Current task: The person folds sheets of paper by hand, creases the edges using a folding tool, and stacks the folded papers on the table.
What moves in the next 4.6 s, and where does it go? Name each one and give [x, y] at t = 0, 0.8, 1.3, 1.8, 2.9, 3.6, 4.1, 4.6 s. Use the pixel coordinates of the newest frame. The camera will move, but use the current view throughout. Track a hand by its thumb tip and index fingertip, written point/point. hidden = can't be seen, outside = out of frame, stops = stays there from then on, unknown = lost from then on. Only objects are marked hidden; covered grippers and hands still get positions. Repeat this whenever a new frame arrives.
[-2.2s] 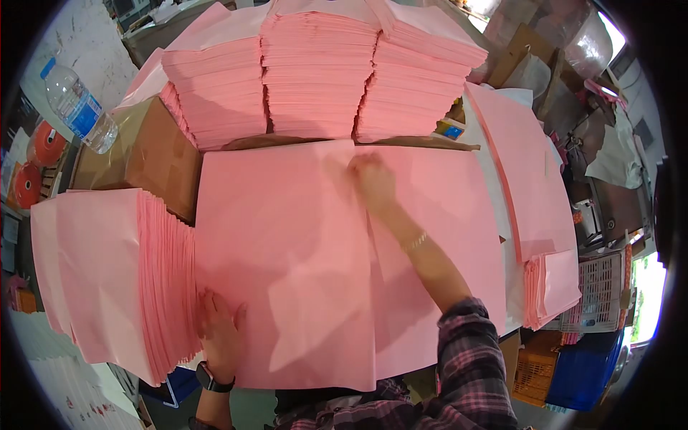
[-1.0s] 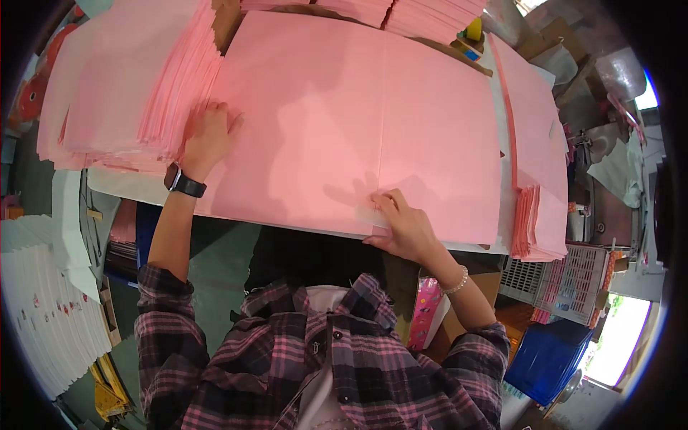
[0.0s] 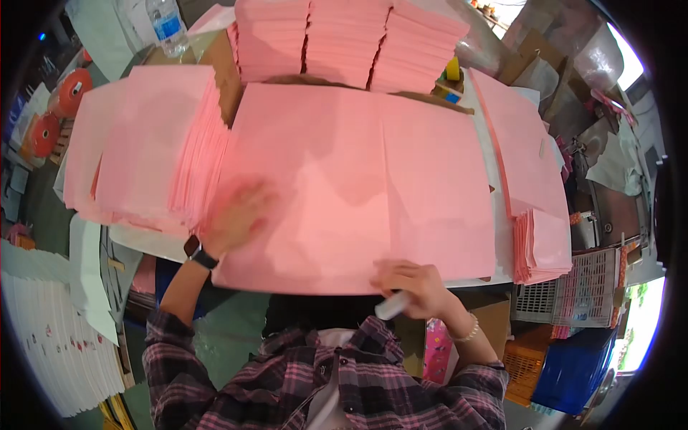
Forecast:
white folding tool: [392, 305] [419, 252] [430, 226] [431, 221] hidden hidden hidden [383, 283]
pink paper sheet: [306, 193] [349, 193] [345, 192] [345, 189] [361, 191] [351, 201] [351, 195] [332, 240]
left hand: [263, 221]/[277, 199] [274, 216]/[279, 207] [273, 206]/[272, 205] [263, 201]/[254, 205] [345, 237]/[346, 197] [359, 203]/[345, 197] [366, 249]/[354, 196] [317, 276]/[342, 258]
right hand: [395, 295]/[388, 286] [424, 214]/[419, 226] [415, 227]/[415, 233] [413, 221]/[417, 230] [373, 240]/[375, 234] [232, 297]/[227, 290] [412, 253]/[412, 244] [380, 295]/[376, 281]

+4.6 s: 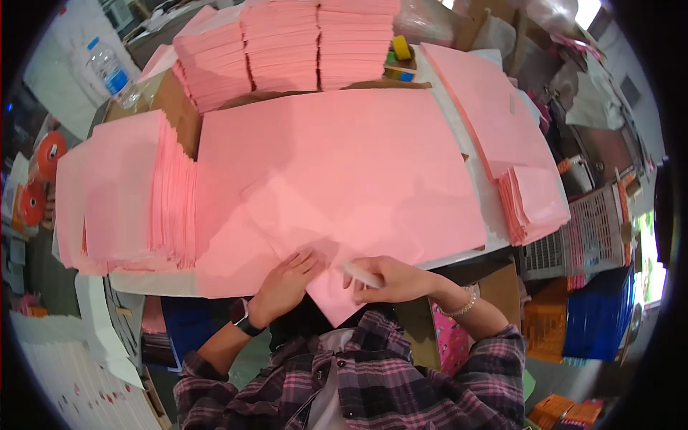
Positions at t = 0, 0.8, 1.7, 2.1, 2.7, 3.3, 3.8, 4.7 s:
white folding tool: [363, 276] [384, 183] [376, 177] hidden hidden hidden [342, 224] [354, 220]
pink paper sheet: [306, 245] [314, 194] [312, 197] [312, 194] [317, 198] [307, 200] [235, 242] [84, 193]
left hand: [303, 283]/[323, 259] [270, 219]/[280, 236] [265, 226]/[256, 199] [260, 224]/[257, 196] [275, 255]/[258, 194] [299, 255]/[315, 255] [188, 281]/[183, 266] [63, 203]/[56, 201]
right hand: [362, 289]/[356, 276] [367, 193]/[371, 181] [370, 183]/[376, 178] [291, 242]/[283, 238] [377, 214]/[376, 214] [349, 221]/[344, 209] [327, 235]/[328, 228] [342, 230]/[343, 229]

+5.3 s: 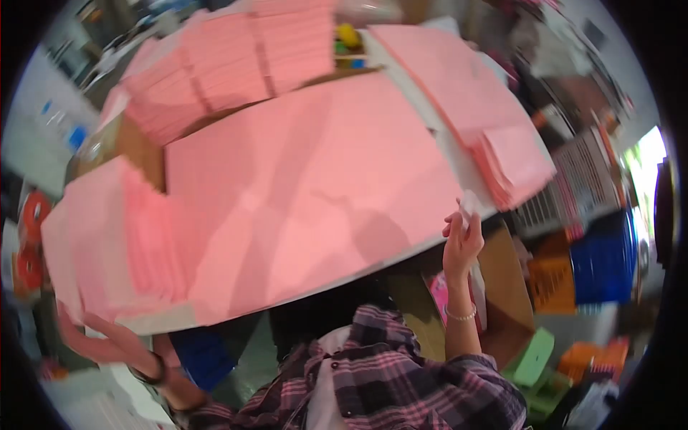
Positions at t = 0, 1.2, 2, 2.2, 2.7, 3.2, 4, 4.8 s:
white folding tool: [467, 210] [478, 235] [463, 230] [473, 233] [435, 218] [448, 219] [444, 234] hidden
pink paper sheet: [312, 193] [324, 186] [309, 194] [323, 196] [323, 185] [317, 183] [318, 181] [308, 190]
left hand: [78, 308]/[60, 301] [399, 253]/[404, 221] [390, 261]/[382, 222] [409, 258]/[404, 217] [431, 243]/[432, 211] [433, 234]/[427, 209] [431, 239]/[439, 212] [216, 260]/[195, 236]
right hand: [456, 213]/[454, 203] [473, 231]/[465, 232] [459, 227]/[464, 218] [471, 227]/[477, 221] [446, 222]/[460, 202] [441, 217]/[457, 194] [466, 212]/[454, 212] [339, 245]/[333, 234]

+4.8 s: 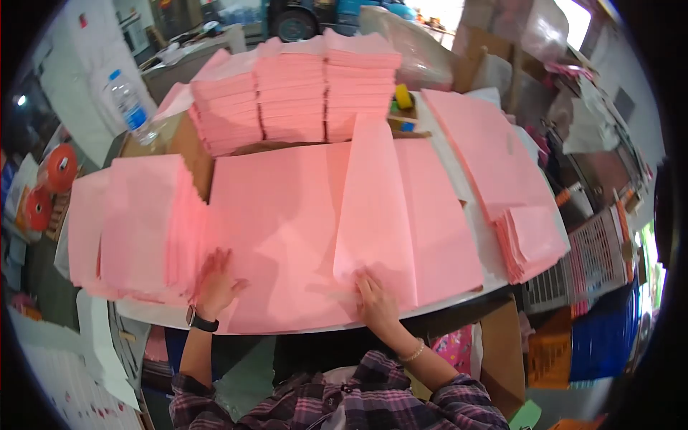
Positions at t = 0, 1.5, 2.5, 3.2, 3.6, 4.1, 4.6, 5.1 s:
white folding tool: hidden hidden hidden hidden [368, 342] [359, 310] [435, 302] [413, 264]
pink paper sheet: [339, 236] [269, 239] [271, 236] [279, 228] [281, 245] [279, 246] [308, 287] [316, 237]
left hand: [241, 279]/[227, 252] [229, 267]/[222, 245] [250, 260]/[226, 245] [245, 263]/[224, 245] [244, 257]/[226, 246] [247, 257]/[227, 242] [280, 325]/[295, 303] [248, 261]/[251, 261]
right hand: [362, 293]/[359, 282] [235, 323]/[233, 315] [291, 243]/[297, 235] [342, 180]/[342, 180] [383, 346]/[384, 338] [361, 321]/[357, 305] [417, 320]/[413, 318] [385, 201]/[378, 215]

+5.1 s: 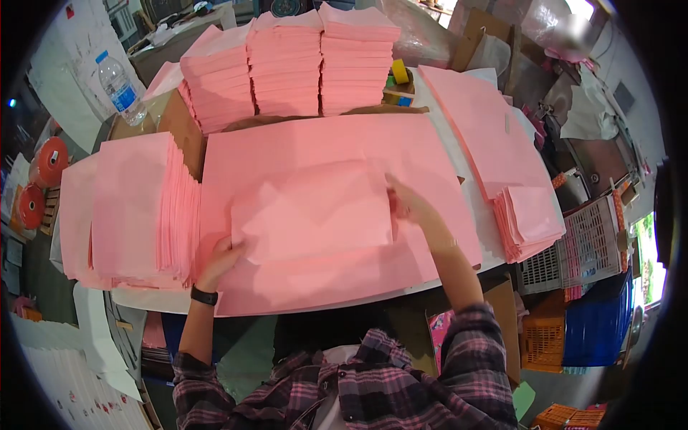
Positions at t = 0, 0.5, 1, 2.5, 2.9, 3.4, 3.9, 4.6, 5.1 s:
white folding tool: [413, 240] [396, 214] [397, 212] hidden hidden hidden [366, 281] [383, 196] [380, 199]
pink paper sheet: [312, 213] [307, 208] [305, 203] [317, 206] [315, 207] [303, 209] [311, 241] [305, 214] [304, 219]
left hand: [242, 239]/[246, 239] [242, 234]/[242, 236] [239, 230]/[231, 231] [309, 221]/[304, 211] [331, 207]/[306, 221] [334, 242]/[307, 209] [317, 286]/[324, 256] [278, 246]/[287, 257] [275, 250]/[272, 249]
right hand: [383, 175]/[376, 189] [382, 223]/[388, 219] [380, 218]/[386, 217] [412, 237]/[412, 238] [222, 310]/[219, 303] [381, 249]/[377, 238] [365, 289]/[359, 279] [366, 208]/[367, 208] [364, 212]/[370, 213]

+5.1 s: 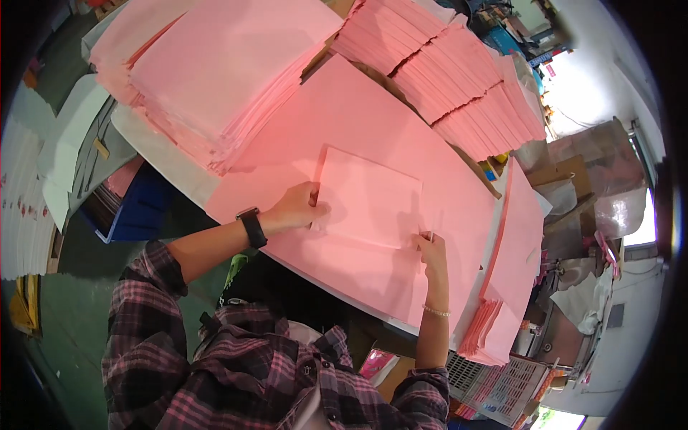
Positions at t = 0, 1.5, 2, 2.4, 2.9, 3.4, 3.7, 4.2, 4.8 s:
white folding tool: [432, 236] hidden hidden hidden hidden [331, 254] [364, 275] [411, 304] [515, 328]
pink paper sheet: [368, 199] [368, 202] [369, 205] [371, 207] [364, 200] [333, 221] [314, 197] [165, 5] outside
left hand: [328, 206]/[321, 201] [315, 203]/[335, 163] [311, 232]/[335, 163] [312, 225]/[339, 164] [336, 240]/[344, 250] [313, 228]/[307, 216] [252, 215]/[258, 188] outside outside
right hand: [412, 234]/[415, 239] [366, 226]/[365, 219] [331, 243]/[332, 240] [443, 270]/[447, 266] [386, 248]/[392, 233] [319, 266]/[319, 252] [406, 262]/[404, 257] [416, 286]/[415, 282] [510, 328]/[503, 296]

